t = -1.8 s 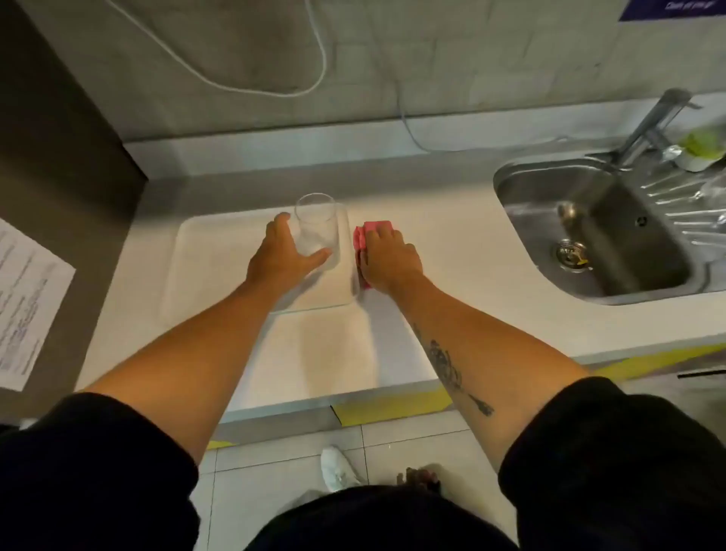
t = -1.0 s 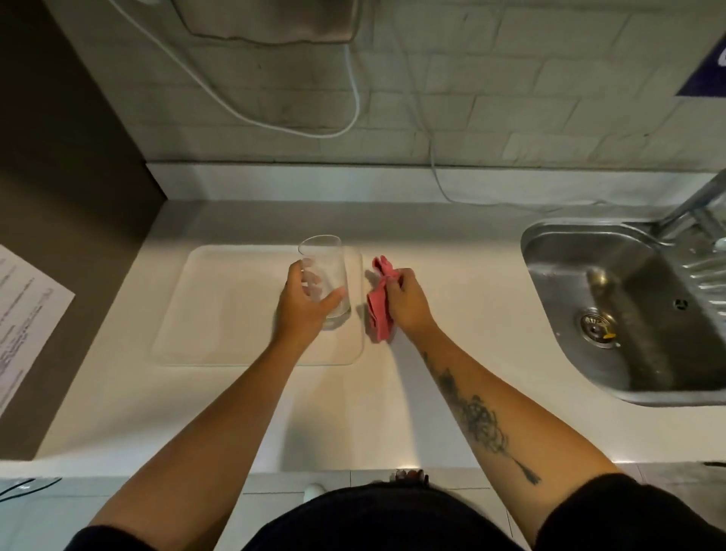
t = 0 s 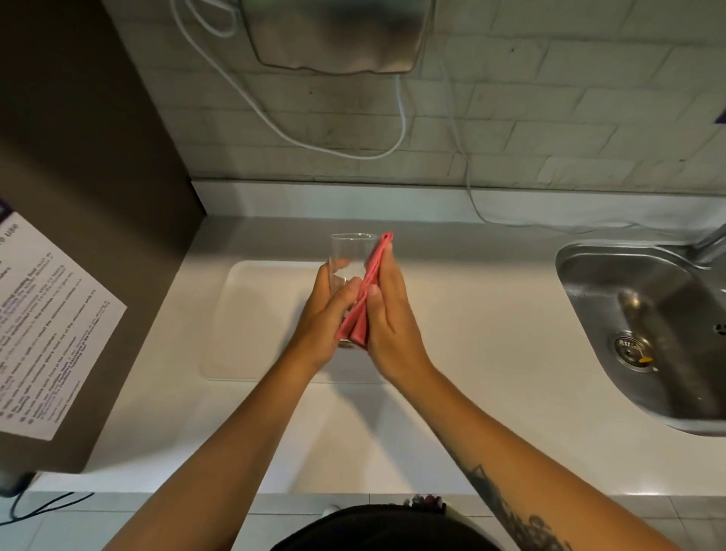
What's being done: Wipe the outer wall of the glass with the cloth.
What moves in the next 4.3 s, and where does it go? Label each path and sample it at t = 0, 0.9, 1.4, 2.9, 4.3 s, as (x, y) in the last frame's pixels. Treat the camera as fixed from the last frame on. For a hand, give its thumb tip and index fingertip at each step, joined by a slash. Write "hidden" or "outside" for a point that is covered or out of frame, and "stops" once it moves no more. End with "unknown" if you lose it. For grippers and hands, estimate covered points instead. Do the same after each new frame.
clear drinking glass: (353, 282) (353, 285) (348, 274) (357, 264) (356, 268)
pink cloth: (364, 295) (374, 258) (360, 283) (371, 260) (366, 301)
left hand: (360, 277)/(356, 259) (354, 269)/(360, 261) (346, 256)/(359, 254) (351, 256)/(343, 237) (361, 265)/(341, 228)
right hand: (375, 281)/(387, 240) (379, 244)/(387, 211) (372, 267)/(381, 225) (382, 243)/(401, 201) (377, 276)/(399, 230)

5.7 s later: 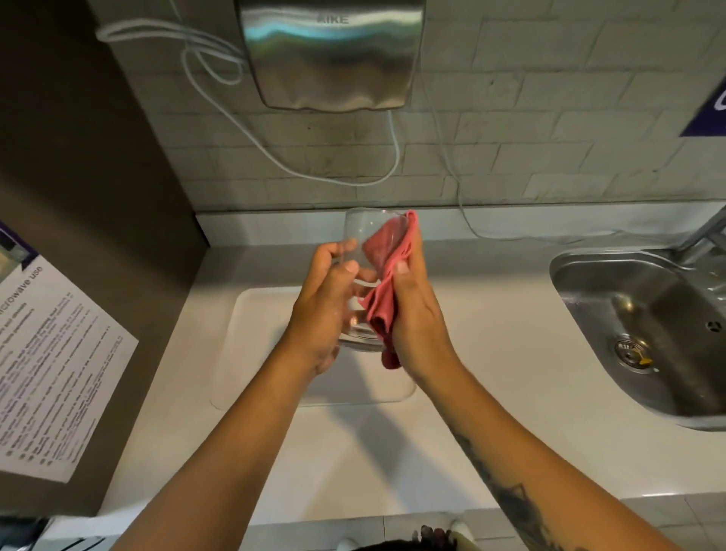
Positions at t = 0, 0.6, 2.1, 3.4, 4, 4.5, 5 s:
clear drinking glass: (369, 278) (368, 276) (364, 281) (356, 264) (354, 281) (358, 280) (351, 261)
pink cloth: (387, 284) (379, 310) (379, 298) (370, 312) (373, 286) (380, 270) (361, 313)
left hand: (357, 265)/(359, 248) (357, 264)/(359, 246) (370, 271)/(349, 242) (363, 267)/(330, 231) (343, 272)/(342, 249) (339, 271)/(349, 250) (334, 255)/(342, 238)
right hand: (396, 259)/(407, 212) (386, 279)/(402, 236) (386, 279)/(399, 227) (374, 293)/(391, 243) (382, 266)/(389, 213) (389, 254)/(393, 208) (371, 287)/(387, 232)

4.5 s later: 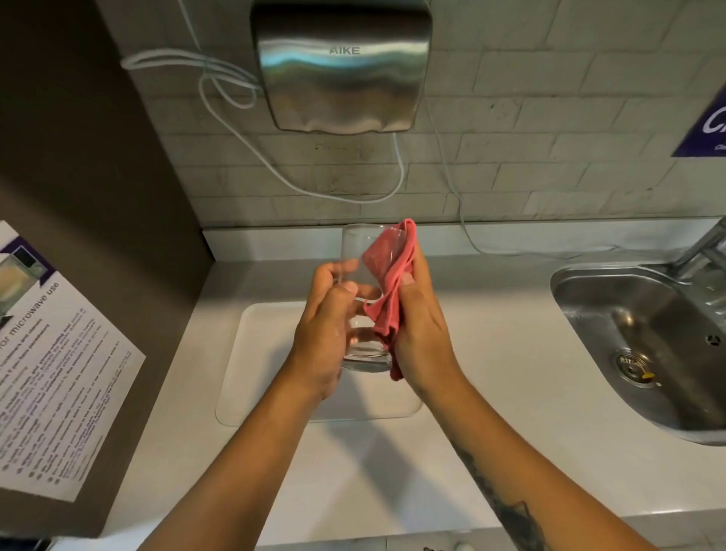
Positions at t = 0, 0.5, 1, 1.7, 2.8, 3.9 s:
clear drinking glass: (370, 296) (363, 278) (372, 290) (371, 277) (380, 290) (379, 298)
pink cloth: (391, 286) (375, 329) (388, 333) (382, 332) (402, 293) (399, 290)
left hand: (352, 287)/(361, 267) (347, 272)/(354, 256) (380, 294)/(358, 268) (367, 282)/(365, 261) (382, 281)/(351, 254) (366, 284)/(366, 268)
right hand: (401, 271)/(404, 227) (384, 303)/(399, 250) (396, 304)/(406, 254) (390, 311)/(406, 254) (411, 276)/(421, 233) (407, 275)/(414, 225)

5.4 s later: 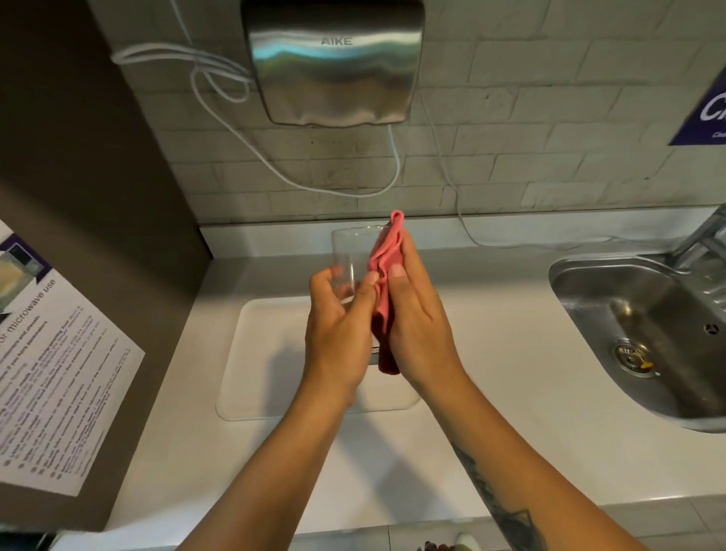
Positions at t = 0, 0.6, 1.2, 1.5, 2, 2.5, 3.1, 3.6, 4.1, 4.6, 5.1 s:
clear drinking glass: (361, 290) (352, 267) (360, 293) (356, 286) (361, 279) (353, 257) (368, 260) (363, 257) (353, 254) (355, 257) (346, 252)
pink cloth: (386, 291) (365, 313) (375, 281) (371, 286) (374, 276) (380, 313) (399, 315) (405, 311) (393, 308) (398, 299) (395, 294)
left hand: (375, 275)/(352, 269) (337, 247)/(353, 266) (342, 258)/(359, 270) (338, 248)/(357, 262) (346, 242)/(364, 255) (354, 235)/(359, 253) (384, 241)/(344, 248) (371, 242)/(347, 252) (360, 243)/(344, 258) (357, 235)/(346, 251) (348, 242)/(340, 255)
right hand: (394, 262)/(400, 223) (376, 305)/(387, 245) (393, 266)/(402, 213) (384, 272)/(395, 219) (386, 270)/(399, 214) (379, 303)/(382, 262) (385, 328)/(406, 273) (391, 327)/(407, 268) (387, 315)/(396, 257) (379, 332)/(400, 251) (391, 303)/(396, 255)

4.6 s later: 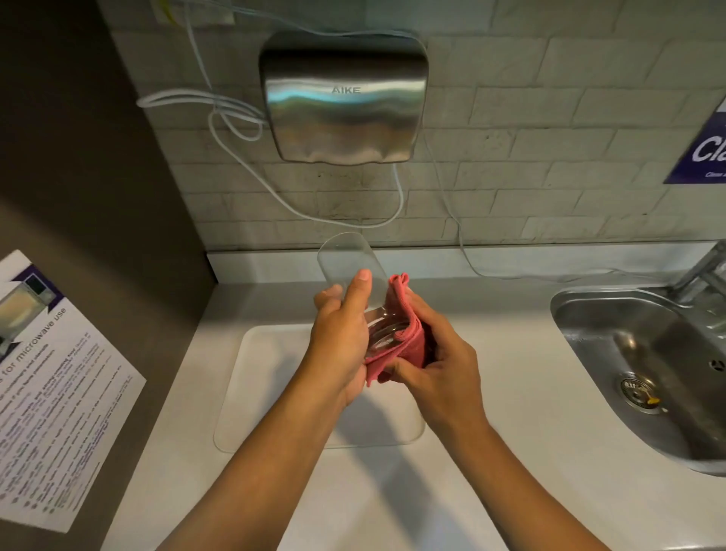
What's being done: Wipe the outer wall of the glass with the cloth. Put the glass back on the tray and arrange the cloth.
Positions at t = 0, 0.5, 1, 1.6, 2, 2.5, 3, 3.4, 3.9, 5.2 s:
clear drinking glass: (360, 291) (350, 286) (353, 283) (369, 299) (371, 307) (362, 335) (372, 344) stops
pink cloth: (402, 334) (398, 330) (392, 337) (385, 366) (402, 369) (433, 398) (446, 393) (463, 382) (473, 377) (451, 376)
left hand: (362, 270)/(351, 284) (353, 277)/(345, 288) (370, 283)/(345, 272) (369, 300)/(349, 276) (395, 320)/(378, 303) (383, 354)/(359, 325) (394, 367)/(365, 339) (414, 382)/(397, 382) (452, 350)/(457, 341) (450, 375)/(440, 378)
right hand: (381, 367)/(403, 288) (394, 339)/(400, 291) (380, 339)/(396, 289) (398, 323)/(376, 310) (398, 337)/(387, 308) (457, 371)/(427, 368) (464, 371)/(445, 361) (481, 363)/(460, 352) (469, 375)/(476, 339) (457, 392)/(458, 381)

